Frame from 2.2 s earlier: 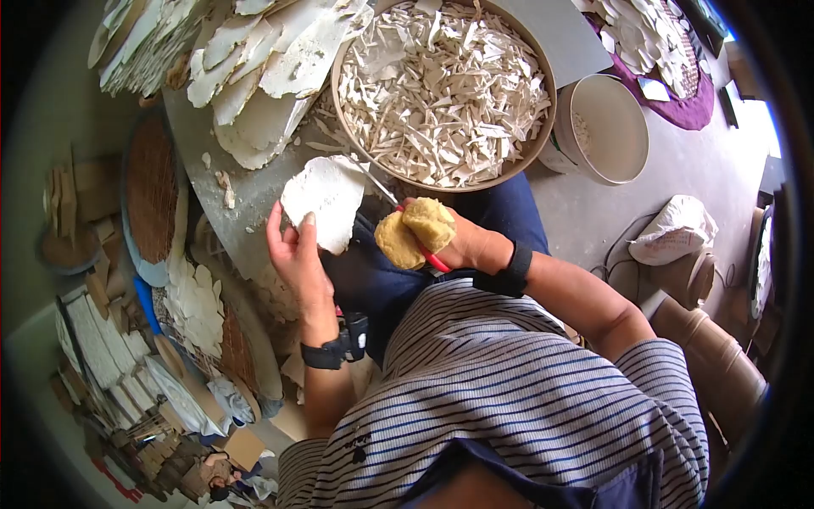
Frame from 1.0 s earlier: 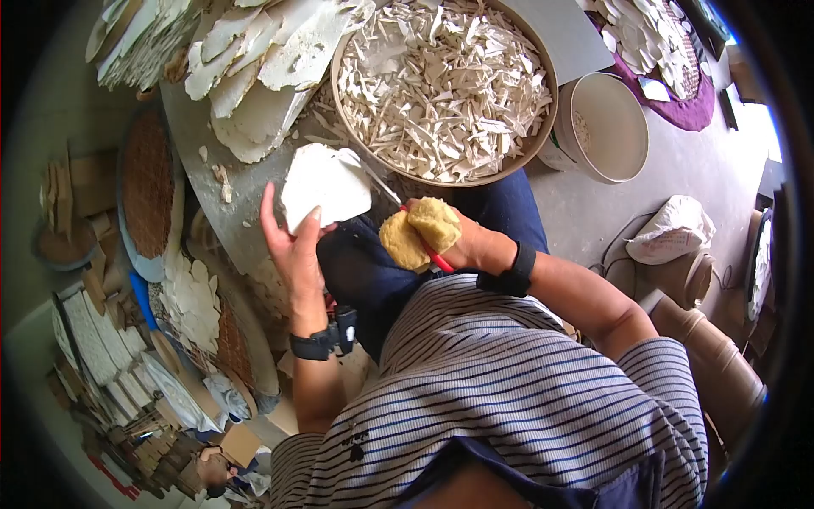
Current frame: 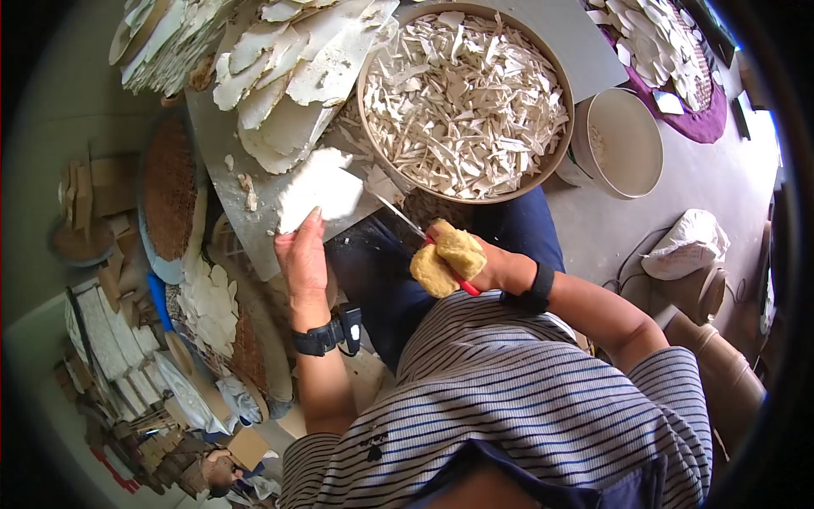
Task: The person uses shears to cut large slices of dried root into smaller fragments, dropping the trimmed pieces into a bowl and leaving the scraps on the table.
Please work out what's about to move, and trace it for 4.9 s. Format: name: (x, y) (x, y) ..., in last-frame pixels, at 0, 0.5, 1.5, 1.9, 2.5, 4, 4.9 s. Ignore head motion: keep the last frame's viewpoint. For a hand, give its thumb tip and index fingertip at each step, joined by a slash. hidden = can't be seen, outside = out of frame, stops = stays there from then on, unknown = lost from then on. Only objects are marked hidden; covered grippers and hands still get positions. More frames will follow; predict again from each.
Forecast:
red-handled shears with yellow padding: (436, 247) (428, 244) (432, 239) (433, 237) (435, 240) (444, 247) (609, 160)
medium white root slice: (319, 190) (336, 204) (359, 208) (368, 214) (373, 225) (360, 262) hidden
small white root fragment: hidden hidden hidden hidden hidden (376, 193) (336, 178)
left hand: (316, 214)/(305, 194) (326, 217)/(334, 213) (349, 224)/(334, 204) (357, 221)/(342, 191) (360, 228)/(352, 197) (351, 255)/(336, 221) (339, 186)/(337, 176)
right hand: (434, 274)/(425, 253) (424, 279)/(405, 242) (426, 259)/(419, 247) (430, 264)/(418, 246) (434, 265)/(424, 249) (439, 284)/(424, 265) (598, 162)/(582, 162)

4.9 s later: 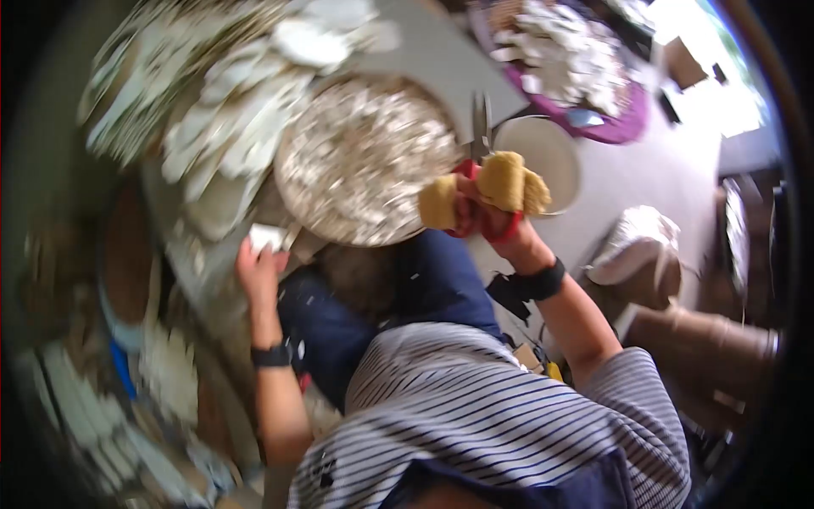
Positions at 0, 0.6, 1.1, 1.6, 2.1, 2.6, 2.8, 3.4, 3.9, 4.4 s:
red-handled shears with yellow padding: (483, 178) (356, 296) (335, 295) (334, 296) (334, 309) (335, 321) (342, 318) (350, 314) stops
small white root fragment: (266, 238) (258, 267) (283, 272) (277, 271) (277, 291) hidden hidden hidden hidden hidden
large white root slice: hidden hidden hidden hidden hidden (198, 177) (198, 177) (198, 177) (201, 178) (197, 245)
left hand: (268, 244)/(267, 236) (258, 281)/(252, 268) (275, 283)/(264, 276) (269, 276)/(263, 270) (266, 298)/(262, 294) (204, 393)/(194, 388) (190, 277)/(176, 268) (250, 249)/(248, 239) (196, 191)/(200, 202) (189, 283)/(196, 297)
right hand: (470, 182)/(460, 187) (361, 326)/(342, 300) (337, 319)/(327, 306) (339, 320)/(319, 297) (338, 330)/(331, 318) (342, 337)/(331, 326) (348, 334)/(338, 323) (359, 332)/(343, 317) (362, 333)/(354, 318) (361, 334)/(353, 321)

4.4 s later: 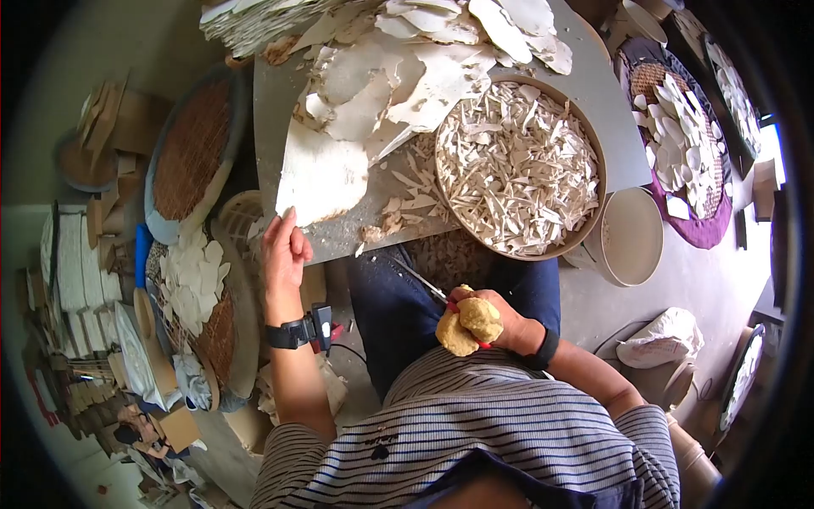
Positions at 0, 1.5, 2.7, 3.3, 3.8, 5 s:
red-handled shears with yellow padding: (459, 312) (463, 282) (467, 265) (469, 263) (462, 263) (446, 281)
large white root slice: (320, 174) (332, 246) (401, 228) (392, 243) (378, 249) (355, 228)
left hand: (292, 211)/(292, 228) (329, 309)/(292, 284) (397, 284)/(341, 250) (381, 293)/(329, 249) (359, 297)/(312, 245) (372, 246)/(354, 225)
right hand: (457, 332)/(453, 316) (449, 311)/(439, 287) (451, 287)/(452, 268) (456, 297)/(446, 273) (450, 285)/(438, 265) (436, 300)/(431, 278)

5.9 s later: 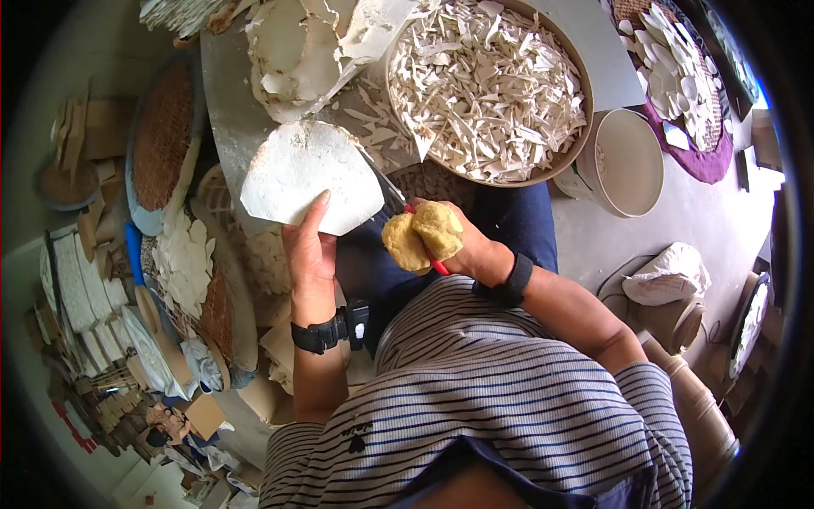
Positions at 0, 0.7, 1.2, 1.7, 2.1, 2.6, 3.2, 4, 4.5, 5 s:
red-handled shears with yellow padding: (416, 221) (416, 242) (414, 251) (422, 263) (428, 248) (391, 235) (408, 230) (402, 230) (395, 212) (399, 205)
large white root slice: (310, 177) (318, 179) (324, 183) (314, 215) (298, 207) (290, 162) (292, 172) (330, 176) (323, 170) (275, 220)
left hand: (327, 197)/(310, 177) (309, 218)/(276, 186) (307, 218)/(281, 182) (262, 198)/(266, 172) (236, 210)/(234, 186) (271, 220)/(248, 203) (290, 222)/(268, 196) (329, 224)/(288, 196) (328, 211)/(288, 189) (287, 258)/(273, 241)
right hand: (405, 247)/(399, 225) (418, 270)/(400, 248) (416, 285)/(397, 256) (431, 287)/(414, 264) (444, 278)/(415, 246) (390, 262)/(375, 242) (409, 271)/(387, 241) (398, 259)/(384, 239) (385, 240)/(374, 226) (404, 252)/(387, 219)

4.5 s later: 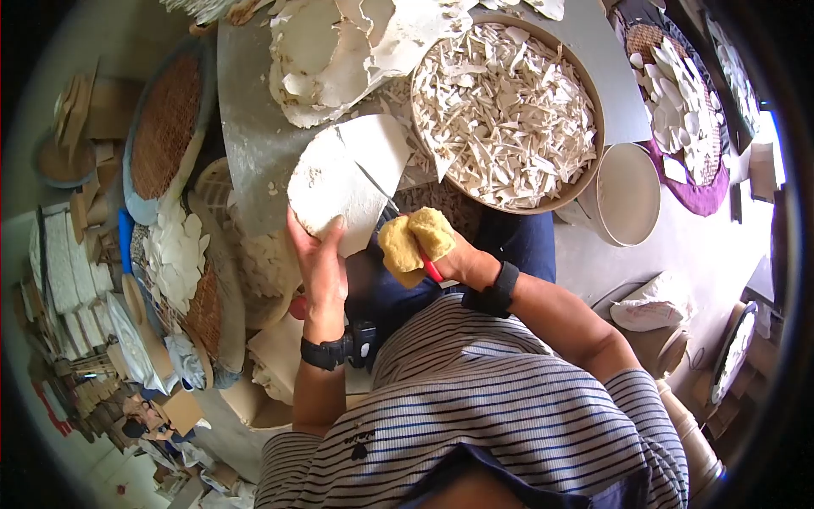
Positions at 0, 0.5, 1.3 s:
red-handled shears with yellow padding: (408, 229) (413, 222) (424, 272)
large white root slice: (341, 179) (286, 225) hidden
left hand: (343, 223)/(302, 195) (294, 266)/(281, 247) (258, 288)/(258, 273)
right hand: (396, 256)/(387, 241) (415, 269)/(400, 235) (426, 286)/(412, 272)

